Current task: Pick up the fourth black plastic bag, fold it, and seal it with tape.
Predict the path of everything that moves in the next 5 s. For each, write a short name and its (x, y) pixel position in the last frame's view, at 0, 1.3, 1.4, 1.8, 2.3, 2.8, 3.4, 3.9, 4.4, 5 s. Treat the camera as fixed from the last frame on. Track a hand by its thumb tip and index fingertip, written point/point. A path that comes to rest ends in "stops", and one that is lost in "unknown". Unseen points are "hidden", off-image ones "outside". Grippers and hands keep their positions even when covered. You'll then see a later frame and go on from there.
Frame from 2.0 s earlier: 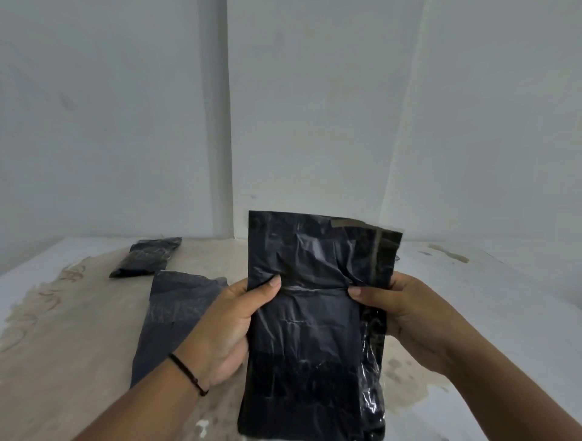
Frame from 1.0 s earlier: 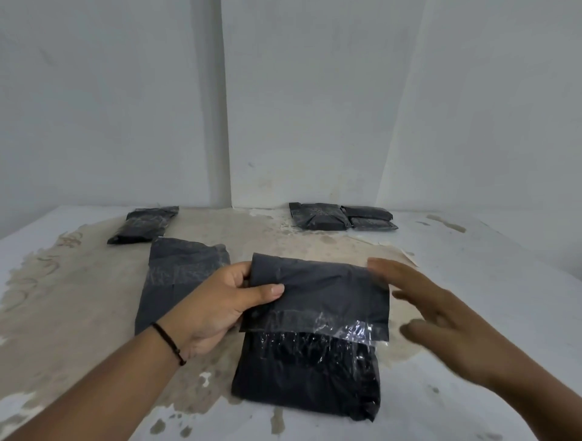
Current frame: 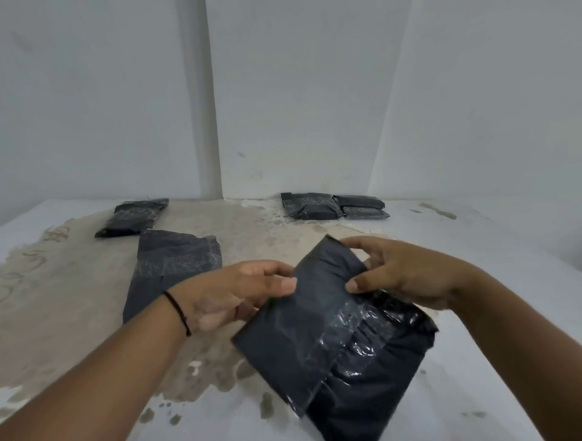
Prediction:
black plastic bag: (336, 341) (383, 341) (385, 342) (392, 343) (390, 342) (388, 340) (389, 341) (389, 341) (389, 340) (378, 336)
left hand: (303, 297)/(309, 283) (406, 373)/(383, 298) (407, 380)/(382, 300) (409, 379)/(381, 302) (405, 379)/(378, 303) (404, 377)/(377, 303) stops
right hand: (348, 296)/(332, 251) (414, 326)/(407, 296) (425, 329)/(423, 294) outside outside outside outside outside outside outside

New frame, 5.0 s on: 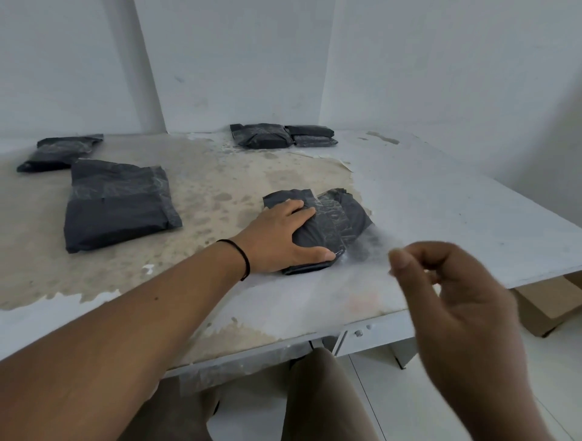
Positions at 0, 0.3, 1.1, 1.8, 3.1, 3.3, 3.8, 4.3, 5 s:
black plastic bag: (316, 229) (330, 228) (336, 223) (334, 223) (333, 223) (333, 227) (336, 224) (332, 229) (323, 220)
strip of clear tape: (366, 247) (383, 201) (349, 189) (343, 203) (338, 218) (341, 210) (345, 205) (342, 215) (336, 206)
left hand: (332, 255)/(314, 207) (331, 252)/(320, 212) (328, 243)/(321, 209) (325, 245)/(316, 207) (324, 244)/(336, 237) (323, 242)/(334, 239) (336, 226)/(340, 219) (351, 247)/(346, 201) (298, 281)/(295, 183)
right hand: (396, 257)/(394, 279) (400, 179)/(410, 188) (338, 194)/(350, 181) (327, 203)/(342, 191) (331, 185)/(333, 174) (333, 224)/(324, 199) (342, 235)/(328, 191) (349, 253)/(335, 196) (349, 241)/(344, 234)

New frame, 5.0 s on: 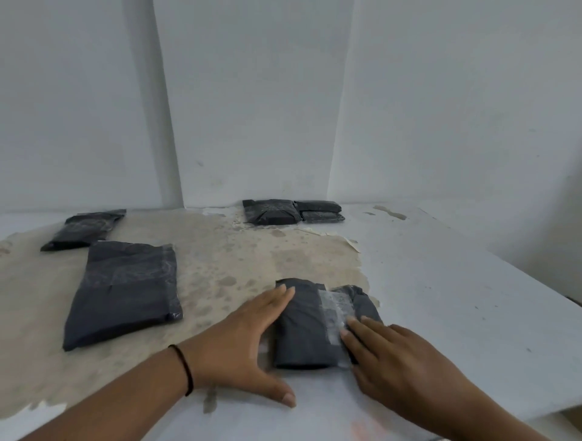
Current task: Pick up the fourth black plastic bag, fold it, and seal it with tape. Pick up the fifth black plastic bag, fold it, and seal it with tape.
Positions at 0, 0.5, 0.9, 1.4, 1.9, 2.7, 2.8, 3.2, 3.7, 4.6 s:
black plastic bag: (326, 325) (195, 213) (136, 204) (167, 201) (162, 197) (171, 197) (172, 198) (157, 199) stops
black plastic bag: (125, 291) (125, 291) (125, 291) (125, 291) (125, 291) (125, 291) (125, 291) (125, 291) (125, 291) (120, 260)
strip of clear tape: (336, 318) (259, 241) hidden hidden hidden hidden hidden hidden hidden hidden
left hand: (296, 401)/(297, 282) (236, 247)/(256, 249) (174, 229)/(177, 233) (136, 266)/(139, 255) (137, 268)/(141, 258) (132, 263)/(141, 258) (135, 266)/(141, 259) (138, 263)/(140, 255) (110, 257)/(116, 251) (96, 203)/(100, 201)
right hand: (353, 349)/(350, 335) (308, 229)/(283, 242) (239, 253)/(233, 255) (219, 216)/(218, 222) (197, 232)/(208, 219) (204, 227)/(217, 216) (204, 226)/(218, 217) (189, 229)/(202, 226) (188, 246)/(194, 242) (164, 226)/(166, 236)

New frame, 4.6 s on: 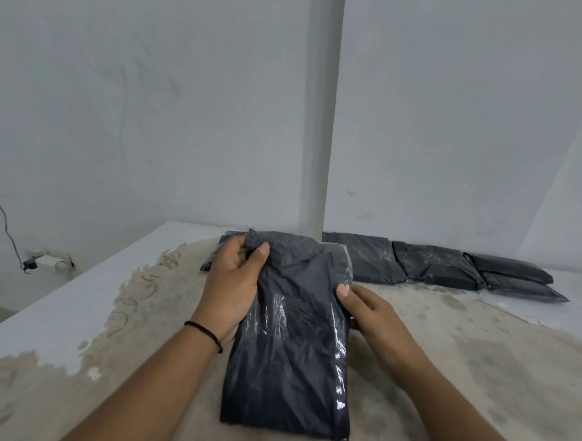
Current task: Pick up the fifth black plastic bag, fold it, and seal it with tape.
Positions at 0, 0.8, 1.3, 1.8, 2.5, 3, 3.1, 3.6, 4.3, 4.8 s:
black plastic bag: (291, 332) (313, 299) (303, 311) (286, 330) (284, 353) (288, 355) (288, 355) (286, 356) (341, 435) outside
left hand: (265, 243)/(268, 239) (319, 269)/(311, 247) (285, 294)/(299, 267) (272, 275)/(273, 246) (273, 269)/(276, 277) (262, 303)/(268, 277) (262, 302)/(265, 269) (259, 307)/(256, 268) (298, 369)/(310, 340) (415, 417)/(393, 388)
right hand: (335, 286)/(325, 289) (326, 234)/(301, 245) (339, 266)/(321, 259) (328, 292)/(313, 279) (317, 304)/(316, 291) (337, 299)/(317, 289) (338, 297)/(318, 288) (325, 303)/(346, 294) (337, 341)/(321, 325) outside/(519, 397)

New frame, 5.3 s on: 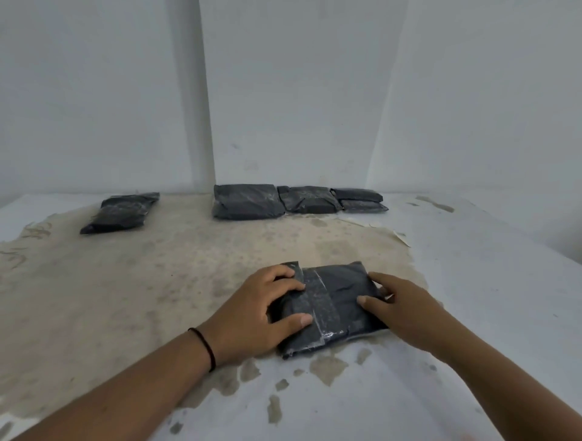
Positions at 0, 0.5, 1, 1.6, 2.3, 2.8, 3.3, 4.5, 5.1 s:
black plastic bag: (327, 306) (330, 309) (333, 316) (334, 316) (325, 315) (336, 313) stops
strip of clear tape: hidden outside outside outside outside (358, 319) (333, 309) (316, 305) (320, 304)
left hand: (313, 316)/(309, 282) (319, 342)/(303, 274) (319, 348)/(300, 284) (316, 349)/(304, 289) (315, 348)/(303, 287) (305, 331)/(306, 285) (299, 326)/(297, 295) (302, 330)/(295, 297) (301, 331)/(296, 296)
right hand: (359, 293)/(366, 266) (364, 324)/(364, 312) outside outside outside (366, 298)/(372, 279) (325, 282)/(335, 269) (303, 280)/(321, 268) (306, 276)/(323, 262)

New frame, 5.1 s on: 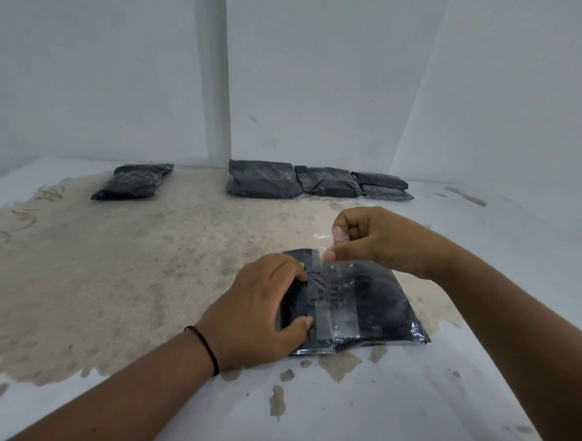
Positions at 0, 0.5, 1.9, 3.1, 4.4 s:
strip of clear tape: (335, 293) (337, 304) (329, 296) (334, 295) (327, 299)
left hand: (312, 320)/(309, 282) (311, 318)/(308, 284) (309, 322)/(315, 294) (338, 305)/(331, 275) (342, 353)/(333, 240)
right hand: (322, 261)/(342, 248) (331, 274)/(341, 258) (312, 272)/(333, 262) (346, 300)/(339, 271) (341, 329)/(343, 255)

